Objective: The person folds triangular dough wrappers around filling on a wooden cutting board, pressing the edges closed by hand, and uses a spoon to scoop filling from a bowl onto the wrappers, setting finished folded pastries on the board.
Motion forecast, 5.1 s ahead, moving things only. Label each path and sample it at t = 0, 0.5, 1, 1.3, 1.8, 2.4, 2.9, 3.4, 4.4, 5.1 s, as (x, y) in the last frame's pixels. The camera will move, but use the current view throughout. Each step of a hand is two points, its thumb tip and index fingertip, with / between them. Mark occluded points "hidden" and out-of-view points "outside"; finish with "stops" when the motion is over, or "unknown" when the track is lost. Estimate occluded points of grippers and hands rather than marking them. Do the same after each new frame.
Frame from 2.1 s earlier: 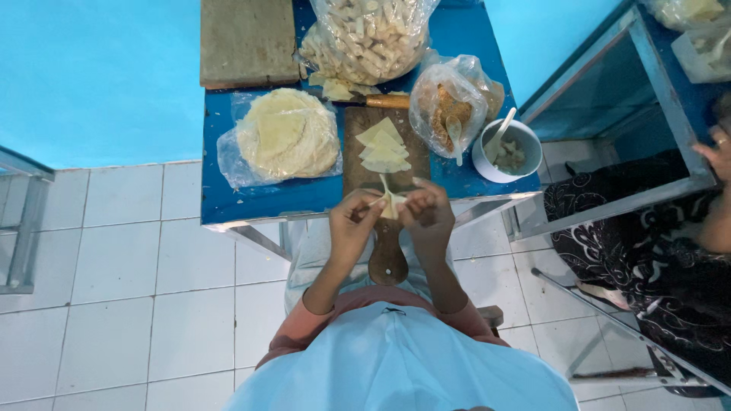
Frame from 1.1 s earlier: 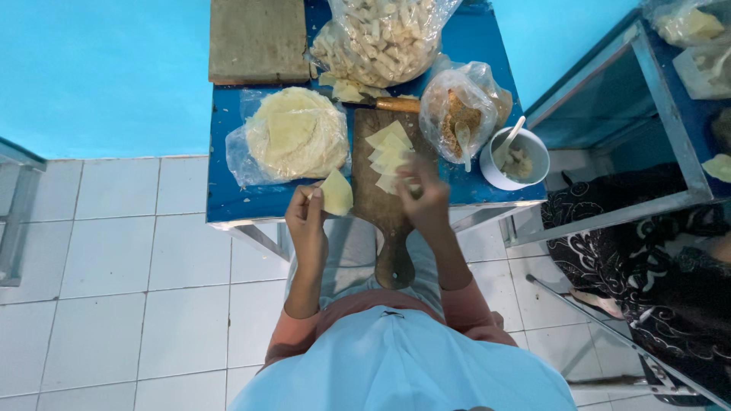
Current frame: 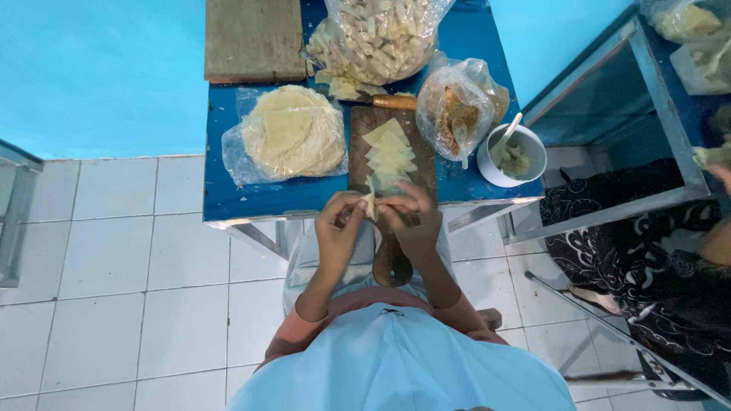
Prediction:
triangular dough wrapper: (370, 201) (375, 203) (373, 203) (376, 203) (373, 209) (348, 198) (334, 195) (355, 198) (389, 208) (328, 195)
triangular dough wrapper: hidden hidden hidden hidden (378, 211) (403, 195) (383, 191) (390, 200) (382, 194) (382, 194)
triangular dough wrapper: hidden hidden hidden hidden hidden hidden hidden hidden (393, 206) (379, 215)
left hand: (366, 206)/(365, 202) (369, 206)/(368, 202) (371, 205)/(369, 201) (379, 213)/(374, 200) (370, 207)/(367, 198) (330, 194)/(333, 191) (315, 193)/(319, 188) (339, 198)/(340, 198) (374, 213)/(375, 206) (306, 194)/(309, 189)
right hand: (379, 211)/(400, 182) (385, 208)/(404, 181) (382, 212)/(400, 181) (386, 209)/(406, 180) (378, 215)/(398, 187) (425, 192)/(435, 176) (393, 202)/(395, 193) (384, 220)/(399, 199) (404, 209)/(421, 187) (389, 219)/(397, 205)

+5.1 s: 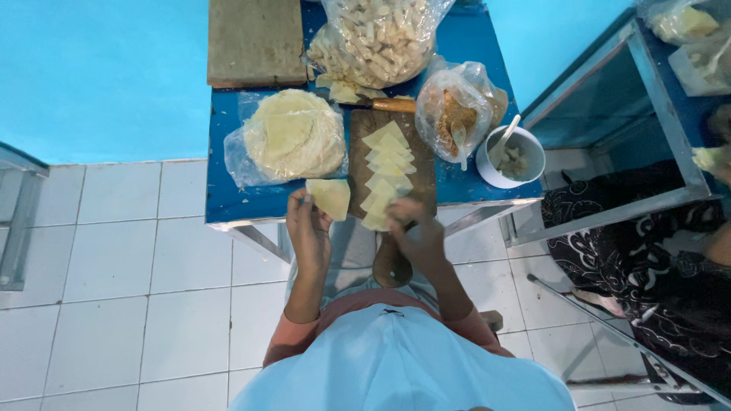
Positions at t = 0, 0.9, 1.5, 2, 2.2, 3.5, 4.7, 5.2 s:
light blue bowl of paste: (509, 158) (509, 158) (509, 158) (509, 158) (509, 158) (391, 191) (378, 192) (385, 197)
triangular dough wrapper: (329, 198) (329, 203) (353, 204) (386, 209) (387, 213) hidden hidden hidden
triangular dough wrapper: (379, 217) (384, 217) (389, 206) hidden hidden hidden hidden hidden
left hand: (307, 197)/(310, 191) (318, 201)/(315, 191) (341, 203)/(337, 202) (375, 211)/(369, 200) (375, 217)/(371, 206) (385, 219)/(361, 185) (377, 229)/(345, 189) (385, 239)/(351, 193)
right hand: (390, 221)/(397, 207) (388, 183)/(385, 157) (397, 195)/(402, 170) (399, 208)/(413, 179) (397, 213)/(411, 180) (431, 262)/(438, 206) (390, 260)/(399, 215) (398, 253)/(396, 217)

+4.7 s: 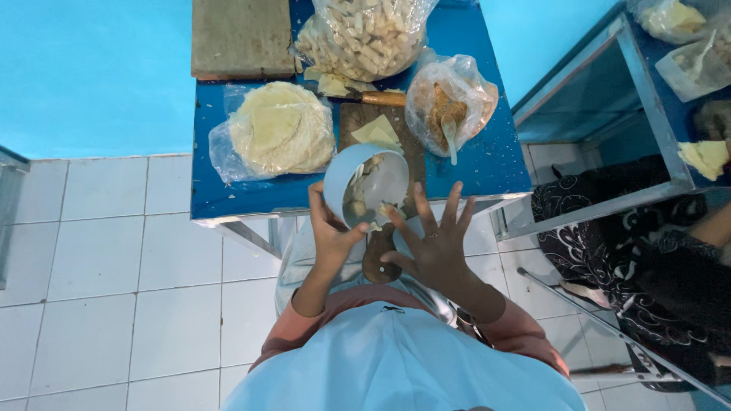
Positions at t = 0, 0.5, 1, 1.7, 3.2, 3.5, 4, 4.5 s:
left hand: (367, 225)/(335, 184) (376, 234)/(341, 188) (368, 221)/(343, 184) (361, 219)/(333, 184) (376, 226)/(343, 188) (372, 225)/(342, 188) (374, 225)/(341, 188) (380, 233)/(336, 192)
right hand: (381, 256)/(390, 210) (389, 248)/(387, 212) (428, 226)/(401, 186) (399, 223)/(404, 181) (406, 232)/(403, 201) (406, 227)/(411, 200) (407, 227)/(410, 195) (401, 239)/(391, 204)

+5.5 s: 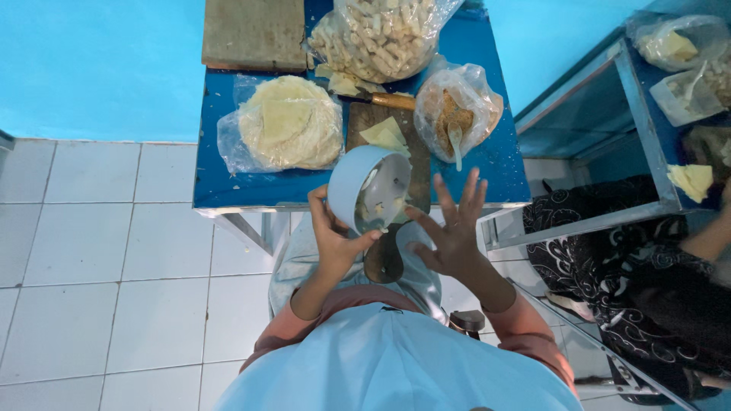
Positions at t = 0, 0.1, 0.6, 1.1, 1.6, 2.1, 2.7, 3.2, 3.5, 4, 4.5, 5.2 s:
light blue bowl of paste: (369, 190) (369, 189) (371, 185) (481, 168) (501, 165) stops
left hand: (379, 233)/(336, 189) (381, 234)/(337, 189) (378, 222)/(343, 187) (418, 191)/(412, 163) (371, 219)/(373, 202) (376, 229)/(376, 206) (377, 232)/(377, 207) (378, 233)/(378, 207) (378, 234)/(378, 208) (378, 234)/(379, 208) (379, 234)/(379, 209) (388, 166)/(379, 144)
right hand: (404, 241)/(405, 207) (407, 236)/(407, 201) (407, 247)/(408, 208) (450, 193)/(553, 165) (456, 189)/(492, 162) (390, 214)/(382, 188) (390, 215)/(378, 191) (388, 198)/(382, 172) (389, 192)/(386, 163) (387, 181)/(385, 149) (387, 170)/(389, 136) (390, 163)/(391, 129)

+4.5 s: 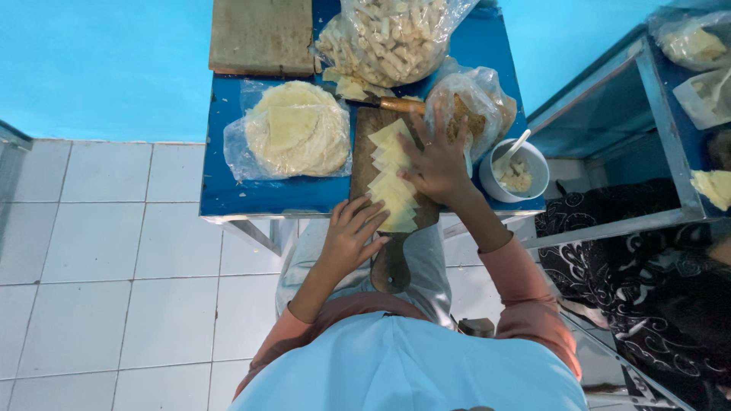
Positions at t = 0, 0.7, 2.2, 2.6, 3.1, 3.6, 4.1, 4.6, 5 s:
left hand: (387, 239)/(387, 214) (396, 170)/(388, 148) (391, 165)/(388, 151) (391, 165)/(389, 151) (391, 164)/(389, 151) (382, 159)/(385, 152) (382, 166)/(384, 158) (380, 164)/(380, 160) (377, 164)/(377, 155)
right hand: (395, 174)/(398, 139) (398, 166)/(399, 132) (405, 149)/(404, 129) (418, 124)/(399, 114) (415, 128)/(407, 115) (414, 152)/(416, 142) (402, 193)/(399, 176) (424, 176)/(426, 157) (467, 165)/(478, 138)

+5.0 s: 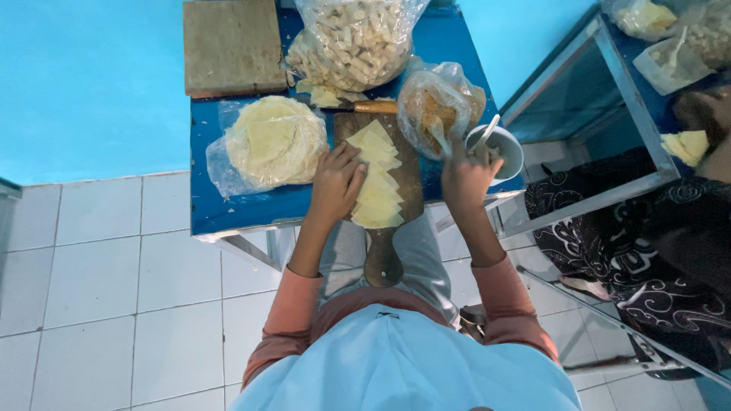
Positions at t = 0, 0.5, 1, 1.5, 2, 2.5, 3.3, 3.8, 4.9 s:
pale plastic filling spoon: (442, 140) (459, 127) (455, 128) (409, 199) (390, 213) (453, 140) (436, 139) stops
left hand: (361, 168)/(360, 159) (362, 171)/(364, 159) (344, 218)/(344, 202) (356, 229)/(357, 212) (359, 223)/(358, 216) (362, 224)/(362, 211) (366, 229)/(370, 219) (366, 229)/(370, 219) (367, 220)/(370, 211)
right hand: (448, 158)/(455, 130) (459, 135)/(464, 113) (477, 134)/(493, 112) (440, 195)/(444, 171) (426, 220)/(426, 210) (470, 159)/(478, 148) (387, 222)/(399, 193) (381, 234)/(386, 203) (382, 215)/(381, 184)

